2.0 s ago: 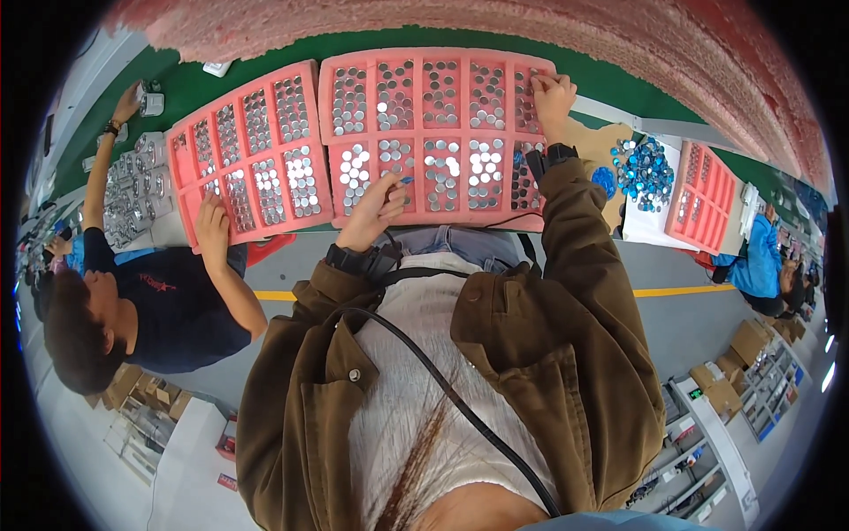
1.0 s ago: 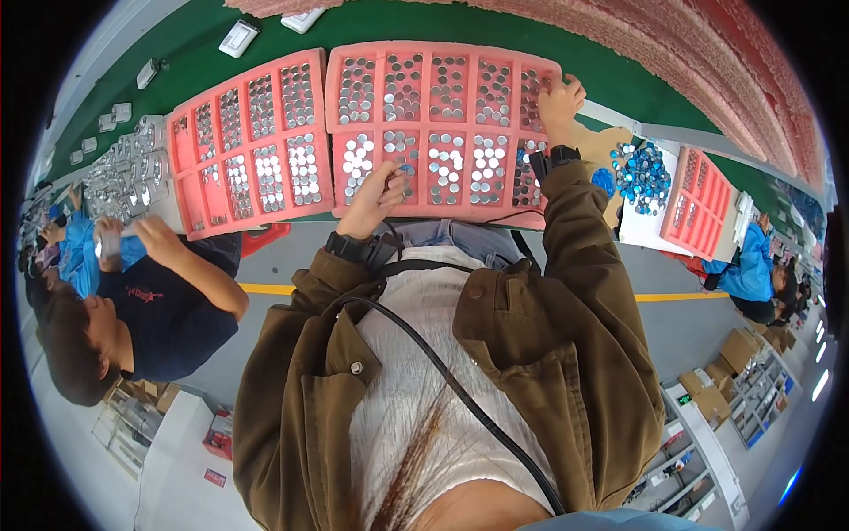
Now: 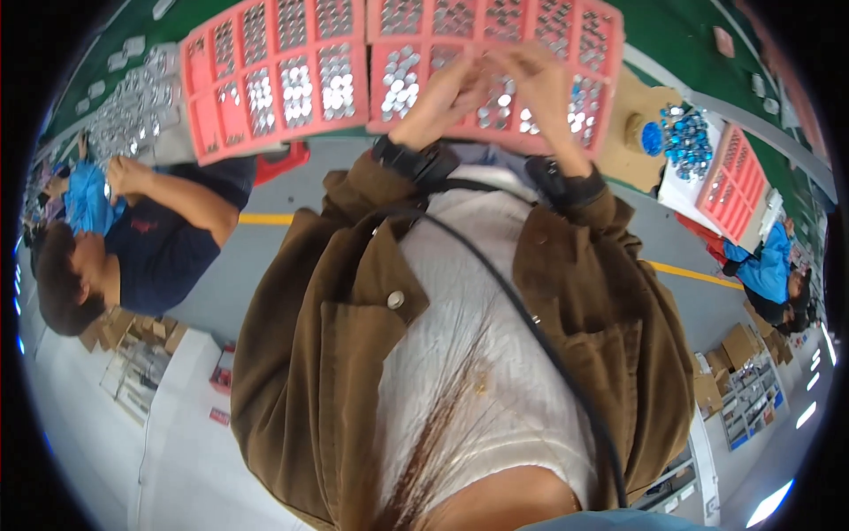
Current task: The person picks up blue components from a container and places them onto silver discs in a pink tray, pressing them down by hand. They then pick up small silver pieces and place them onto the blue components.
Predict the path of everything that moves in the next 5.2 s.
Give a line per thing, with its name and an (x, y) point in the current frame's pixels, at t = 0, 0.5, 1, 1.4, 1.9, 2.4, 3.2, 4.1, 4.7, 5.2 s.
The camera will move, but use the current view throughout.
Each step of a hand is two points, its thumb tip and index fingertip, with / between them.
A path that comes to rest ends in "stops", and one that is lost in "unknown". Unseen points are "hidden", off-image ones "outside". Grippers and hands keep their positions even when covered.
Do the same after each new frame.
small silver disc: hidden (442, 83) (474, 79) (498, 77) (496, 93) (494, 96) (603, 26) hidden hidden hidden
left hand: (469, 58)/(490, 68) (417, 43)/(465, 43) (474, 69)/(480, 84) (493, 68)/(491, 86) (489, 82)/(486, 96) (488, 89)/(480, 97) (462, 76)/(449, 90) (459, 70)/(452, 80) (453, 74)/(444, 83) (481, 91)/(475, 103)
right hand: (498, 59)/(495, 50) (452, 92)/(451, 81) (495, 68)/(485, 76) (505, 78)/(498, 84) (500, 94)/(503, 89) (504, 101)/(503, 94) (610, 24)/(610, 23) (568, 89)/(572, 84) (579, 93)/(582, 93) (532, 110)/(529, 108)

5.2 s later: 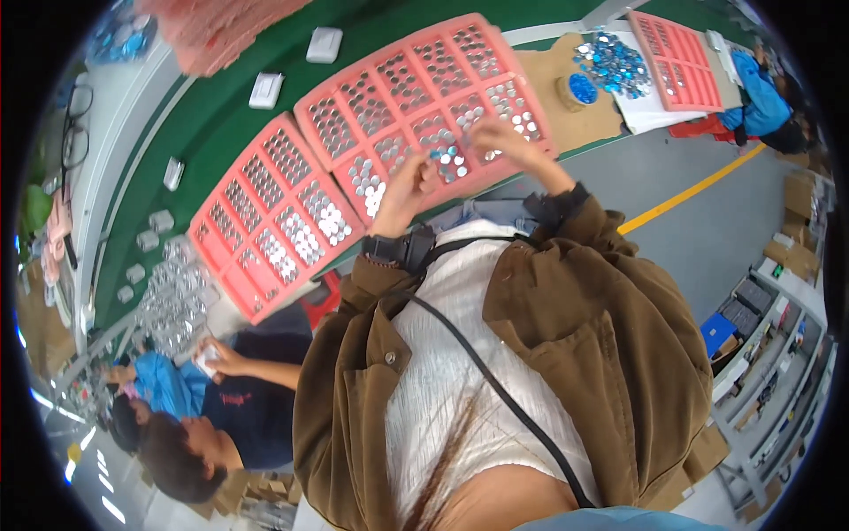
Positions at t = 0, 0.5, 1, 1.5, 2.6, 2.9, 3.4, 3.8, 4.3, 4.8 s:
blue film scraps: (435, 154) (522, 112) (579, 91) hidden hidden hidden hidden hidden hidden hidden
left hand: (422, 155)/(423, 167) (489, 165)/(490, 177) (492, 148)/(494, 159) (516, 128)/(519, 139) (524, 123)/(525, 133) (523, 118)/(524, 130) (516, 120)/(519, 131) (510, 125)/(512, 135) stops
right hand: (474, 141)/(471, 141) (493, 173)/(493, 170) (581, 90)/(583, 83) (576, 91)/(576, 91) (581, 91)/(581, 86) (607, 70)/(612, 65) (556, 69)/(559, 65) (578, 78)/(579, 79) (590, 89)/(590, 89) (603, 66)/(615, 61)

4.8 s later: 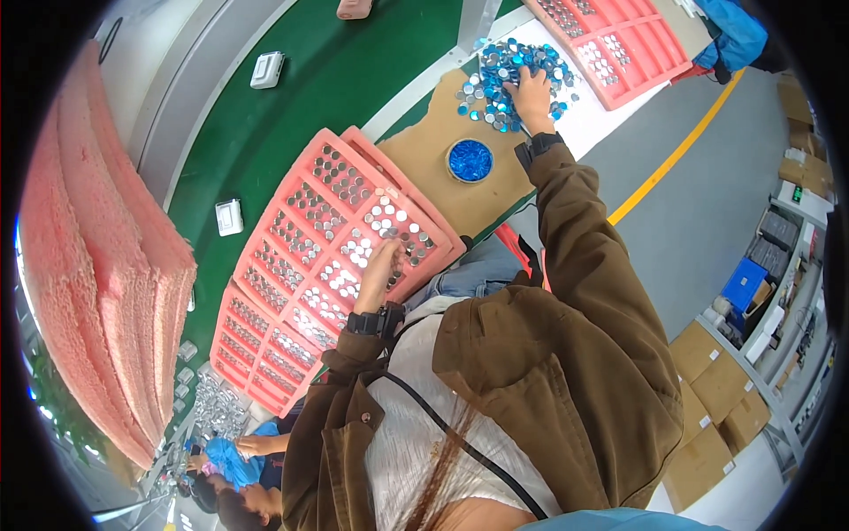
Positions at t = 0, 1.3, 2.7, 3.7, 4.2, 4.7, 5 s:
handful of blue-filmed discs: (523, 77) (365, 276) (303, 374) hidden hidden hidden hidden
small silver disc: hidden hidden (286, 357) (291, 344) (288, 333) hidden hidden
left hand: (395, 239)/(402, 249) (356, 250)/(377, 247) (281, 363)/(307, 365) (291, 352)/(301, 345) (293, 338)/(304, 338) stops
right hand: (509, 85)/(522, 71) (367, 277)/(360, 269) (299, 365)/(292, 357) (297, 349)/(294, 340) (299, 336)/(301, 329) (294, 237)/(296, 231) (298, 216)/(299, 211)

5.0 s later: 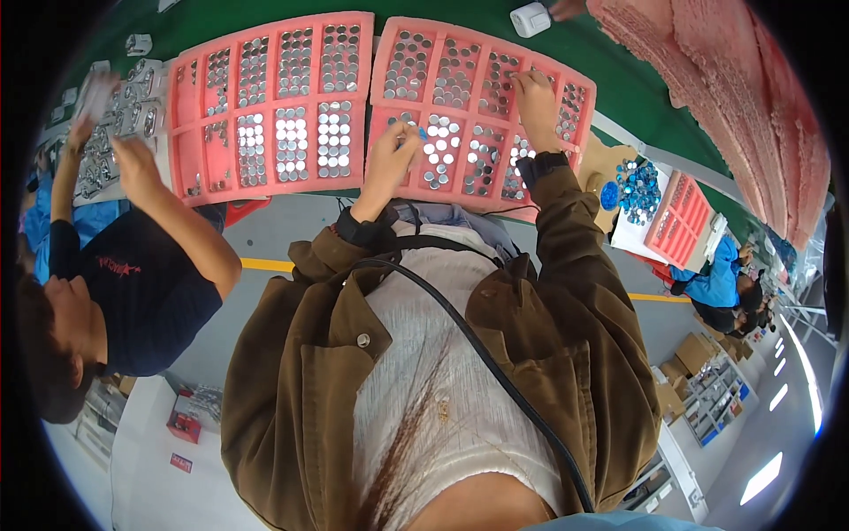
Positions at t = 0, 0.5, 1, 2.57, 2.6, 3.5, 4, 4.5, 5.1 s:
handful of blue-filmed discs: hidden hidden hidden (425, 159) (426, 161) (439, 161) (443, 165) (450, 166) (437, 161)
left hand: (417, 133)/(417, 144) (414, 128)/(415, 138) (412, 127)/(412, 139) (426, 121)/(450, 122) (427, 121)/(450, 122) (447, 129)/(454, 157) (453, 134)/(455, 153) (452, 133)/(462, 152) (446, 143)/(443, 161)
right hand: (516, 79)/(518, 76) (508, 72)/(508, 69) (507, 69)/(508, 64) (442, 158)/(438, 144) (440, 159)/(436, 145) (466, 152)/(466, 144) (465, 151)/(467, 139) (470, 149)/(462, 140) (464, 156)/(465, 138)

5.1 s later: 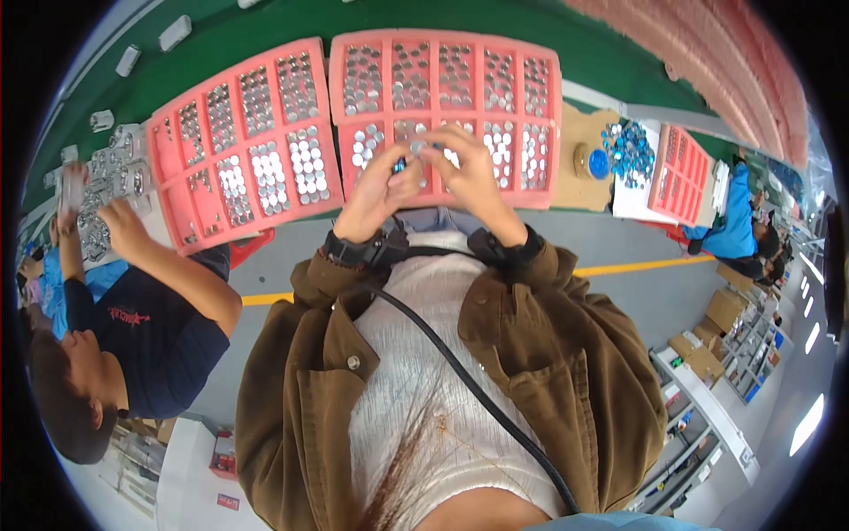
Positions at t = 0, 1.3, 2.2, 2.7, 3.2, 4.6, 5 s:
left hand: (404, 145)/(404, 163) (400, 152)/(387, 170) (400, 132)/(415, 151) (403, 129)/(418, 143) (405, 131)/(422, 160) (439, 191)/(436, 205) (431, 204)/(426, 215)
right hand: (423, 154)/(420, 135) (506, 92)/(506, 90) (431, 140)/(428, 130) (422, 161)/(419, 150) (423, 165)/(416, 156) (445, 200)/(436, 202) (443, 202)/(435, 203)

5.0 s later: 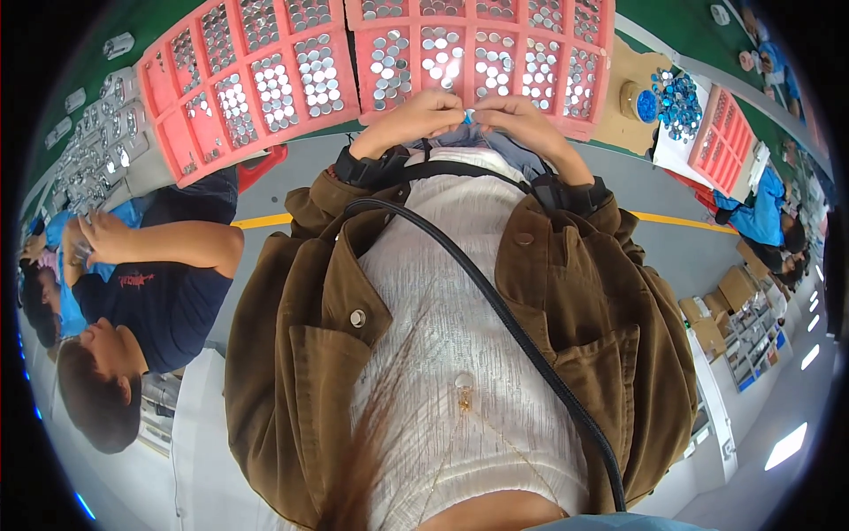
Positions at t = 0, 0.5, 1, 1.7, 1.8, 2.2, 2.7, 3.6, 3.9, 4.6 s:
left hand: (464, 116)/(457, 129) (442, 81)/(439, 98) (435, 80)/(435, 95) (432, 77)/(431, 92) (432, 78)/(431, 92) (431, 77)/(432, 93) (427, 74)/(430, 89) (442, 61)/(452, 73) (443, 67)/(452, 85) (432, 68)/(432, 90)
right hand: (478, 116)/(468, 116) (494, 57)/(496, 54) (496, 54)/(497, 49) (499, 61)/(497, 55) (499, 63)/(497, 57) (497, 67)/(498, 61) (501, 59)/(503, 54) (452, 67)/(445, 66) (456, 74)/(448, 70) (514, 58)/(517, 56)

